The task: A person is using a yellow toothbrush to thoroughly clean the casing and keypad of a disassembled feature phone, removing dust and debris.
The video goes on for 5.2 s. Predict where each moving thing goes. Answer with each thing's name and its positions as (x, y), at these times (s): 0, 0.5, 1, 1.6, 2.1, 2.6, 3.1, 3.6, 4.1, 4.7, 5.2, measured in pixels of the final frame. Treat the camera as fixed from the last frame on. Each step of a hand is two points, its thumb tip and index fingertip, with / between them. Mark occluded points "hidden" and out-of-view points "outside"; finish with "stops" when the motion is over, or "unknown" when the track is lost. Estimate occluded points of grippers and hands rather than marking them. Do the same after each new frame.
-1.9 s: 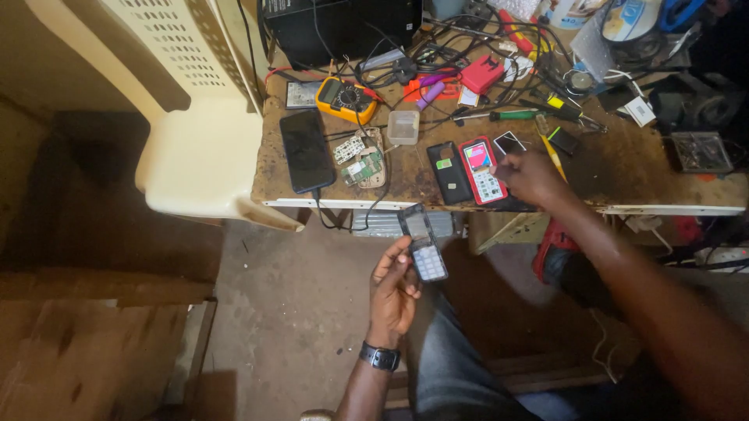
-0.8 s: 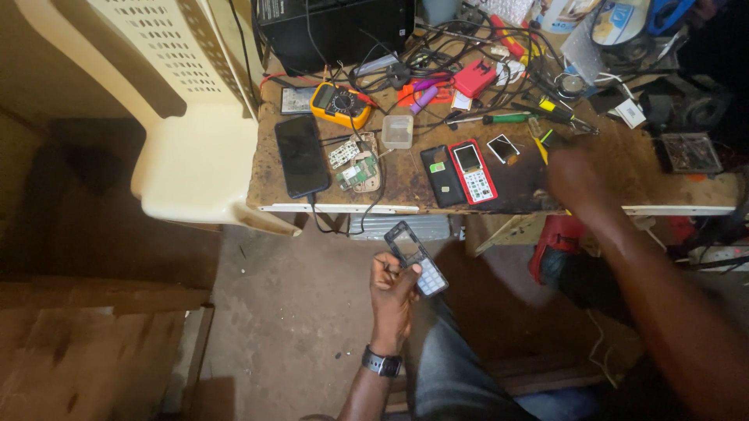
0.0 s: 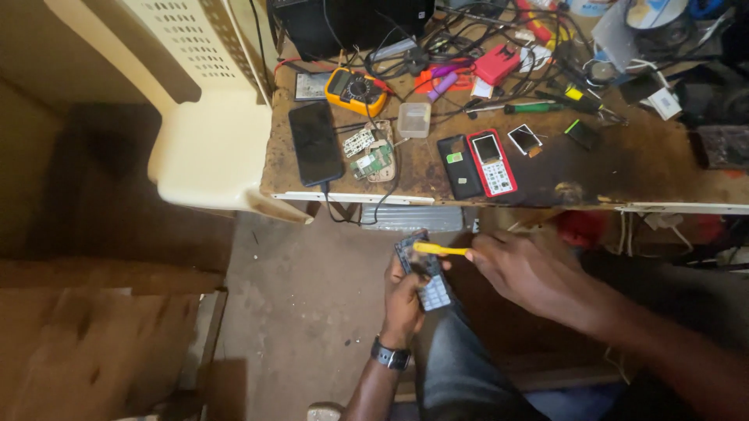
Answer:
yellow toothbrush: (451, 250) (445, 253) (459, 233) (473, 220) (438, 251) (461, 227) (451, 246) (455, 265) (443, 276) (436, 292) (439, 268)
black phone front casing with keypad: (424, 271) (429, 277) (420, 276) (419, 275) (425, 278) (414, 274) (429, 291) (436, 302) (435, 300) (432, 297) (423, 291)
left hand: (429, 280)/(422, 246) (435, 286)/(435, 253) (428, 282)/(427, 254) (427, 280)/(430, 260) (433, 285)/(431, 256) (409, 266)/(419, 256) (382, 257)/(456, 253) (389, 256)/(469, 271) (390, 254)/(450, 281) (391, 254)/(456, 282) (389, 250)/(453, 266)
right hand: (473, 256)/(486, 260) (459, 252)/(472, 252) (477, 233)/(495, 238) (487, 222)/(511, 227) (452, 247)/(474, 254) (477, 229)/(501, 232) (467, 237)/(483, 231) (457, 257)/(476, 239) (451, 270)/(463, 247) (444, 279)/(455, 260) (448, 263)/(466, 250)

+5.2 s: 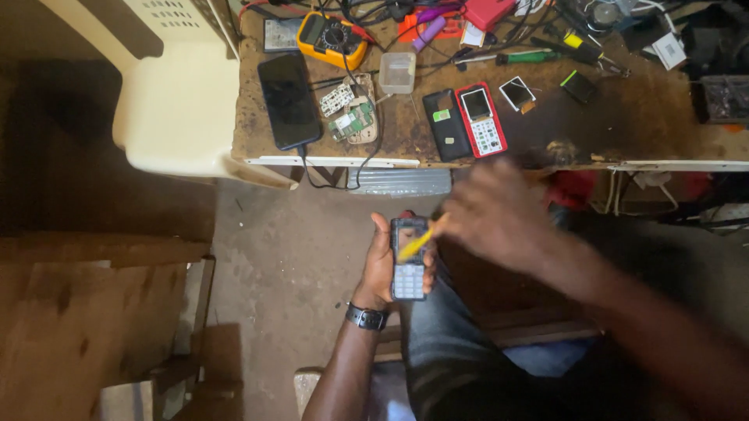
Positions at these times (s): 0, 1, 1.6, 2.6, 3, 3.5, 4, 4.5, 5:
yellow toothbrush: (421, 240) (432, 240) (441, 207) (398, 235) (383, 232) (390, 227) (406, 226) (433, 216) (388, 277)
black phone front casing with keypad: (408, 258) (374, 241) (374, 241) (349, 237) (370, 240) (395, 249) (398, 253) (396, 259) (381, 322)
left hand: (373, 217)/(439, 232) (322, 229)/(372, 210) (323, 227)/(370, 208) (297, 247)/(331, 211) (319, 240)/(356, 213) (339, 236)/(404, 210) (349, 237)/(413, 214) (340, 251)/(419, 239) (325, 312)/(382, 266)
right hand: (432, 231)/(452, 216) (443, 232)/(464, 211) (457, 205)/(476, 186) (414, 241)/(433, 252) (403, 241)/(415, 253) (413, 233)/(427, 245) (430, 223)/(453, 216) (453, 214)/(484, 206) (413, 271)/(436, 257)

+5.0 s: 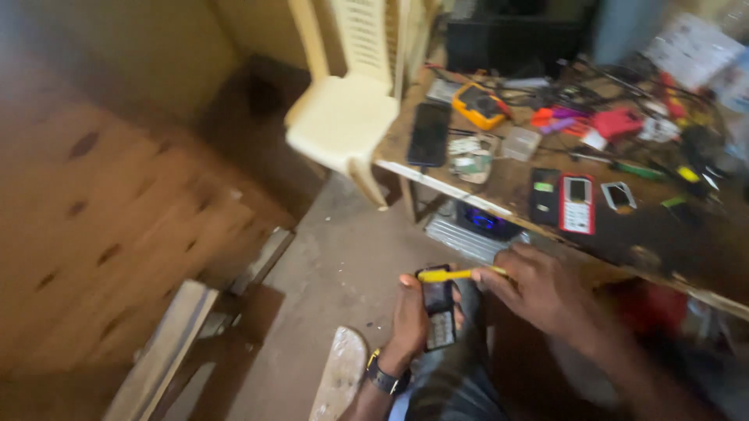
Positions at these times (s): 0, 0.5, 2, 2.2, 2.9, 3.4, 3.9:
yellow toothbrush: (459, 275) (400, 319) (460, 300) (463, 301) (485, 288) (703, 208) (723, 211)
black phone front casing with keypad: (437, 308) (372, 376) (420, 349) (433, 345) (441, 332) (467, 316) (534, 310)
left hand: (405, 275)/(454, 273) (337, 333)/(396, 326) (376, 319)/(450, 325) (387, 319)/(458, 309) (391, 294)/(467, 321) (439, 274)/(485, 284) (524, 270)/(526, 298)
right hand: (481, 277)/(501, 278) (426, 314)/(449, 308) (482, 292)/(510, 294) (481, 295)/(516, 297) (501, 286)/(530, 292) (720, 233)/(729, 228) (735, 243)/(747, 236)

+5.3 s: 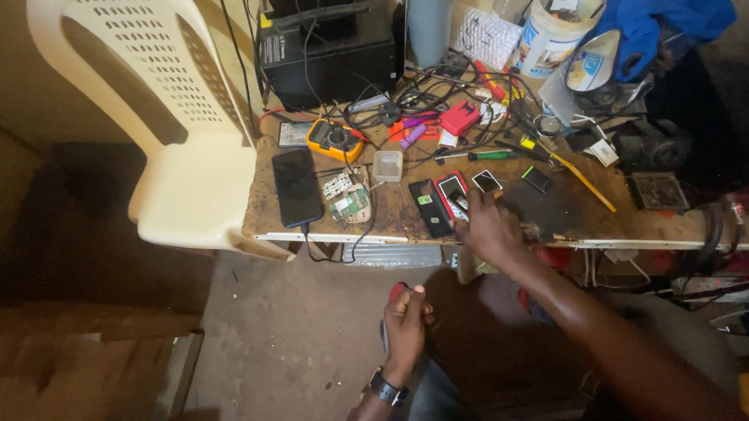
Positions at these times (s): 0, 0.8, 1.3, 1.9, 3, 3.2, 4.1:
black phone front casing with keypad: (461, 202) (473, 179) (460, 192) (464, 199) stops
smartphone with cracked screen: (357, 28) (357, 28) (357, 28) (357, 28) (358, 39) (386, 69) (391, 278)
left hand: (419, 288)/(423, 312) (420, 290)/(420, 312) (410, 284)/(416, 308) (365, 278)/(380, 251) (384, 274)/(407, 269) (381, 275)/(405, 269) (359, 284)/(411, 266)
right hand: (452, 221)/(470, 195) (475, 188)/(485, 171) (449, 202)/(470, 183) (377, 256)/(377, 266) (374, 75)/(386, 27) (395, 116)/(411, 71) (404, 326)/(419, 267)

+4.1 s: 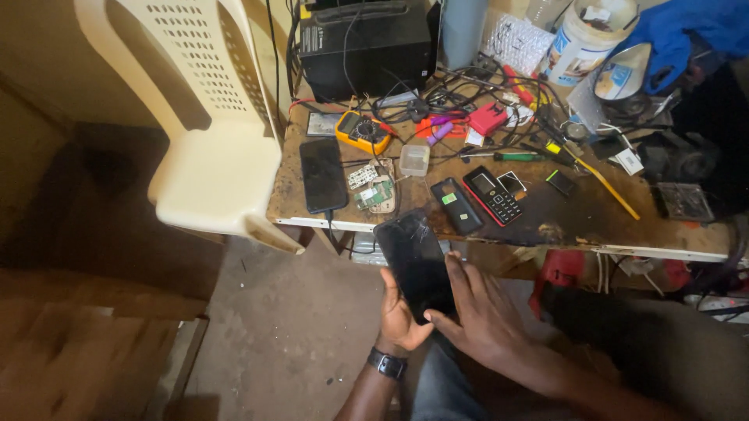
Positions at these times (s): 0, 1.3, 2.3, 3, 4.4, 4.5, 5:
left hand: (385, 269)/(438, 256) (388, 274)/(451, 262) (388, 273)/(454, 266) (379, 271)/(451, 274) (390, 272)/(437, 260) stops
right hand: (428, 314)/(447, 256) (469, 261)/(456, 250) (482, 254)/(470, 254) (459, 280)/(445, 267) (443, 279)/(433, 251) (443, 279)/(434, 251) (439, 284)/(432, 250)

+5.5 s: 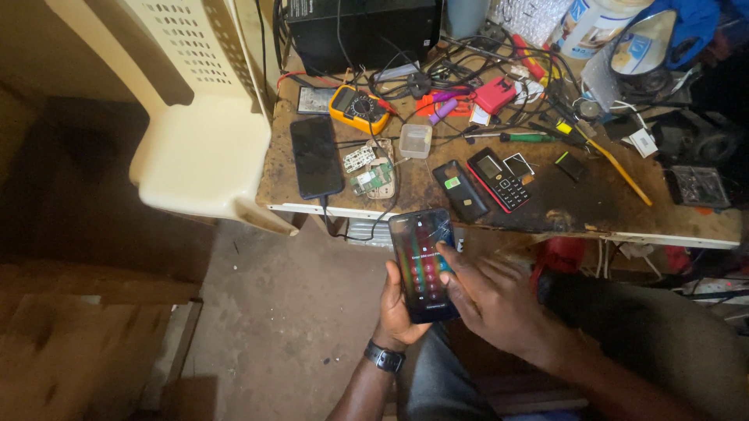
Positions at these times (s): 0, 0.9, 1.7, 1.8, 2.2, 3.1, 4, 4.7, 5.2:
smartphone with cracked screen: (426, 265) (433, 268) (427, 268) (425, 265) (419, 258) (412, 257) (409, 251) stops
left hand: (391, 264)/(441, 252) (392, 261)/(459, 259) (398, 265)/(457, 260) (396, 265)/(454, 256) (389, 260)/(438, 249) (381, 263)/(433, 241) (378, 257)/(433, 238) (383, 259)/(437, 243) (378, 256)/(447, 248)
right hand: (446, 278)/(437, 245) (487, 225)/(465, 220) (483, 251)/(468, 253) (474, 260)/(459, 264) (461, 277)/(451, 281) (464, 286)/(451, 288) (436, 349)/(417, 319) (434, 322)/(419, 282) (449, 324)/(427, 303)

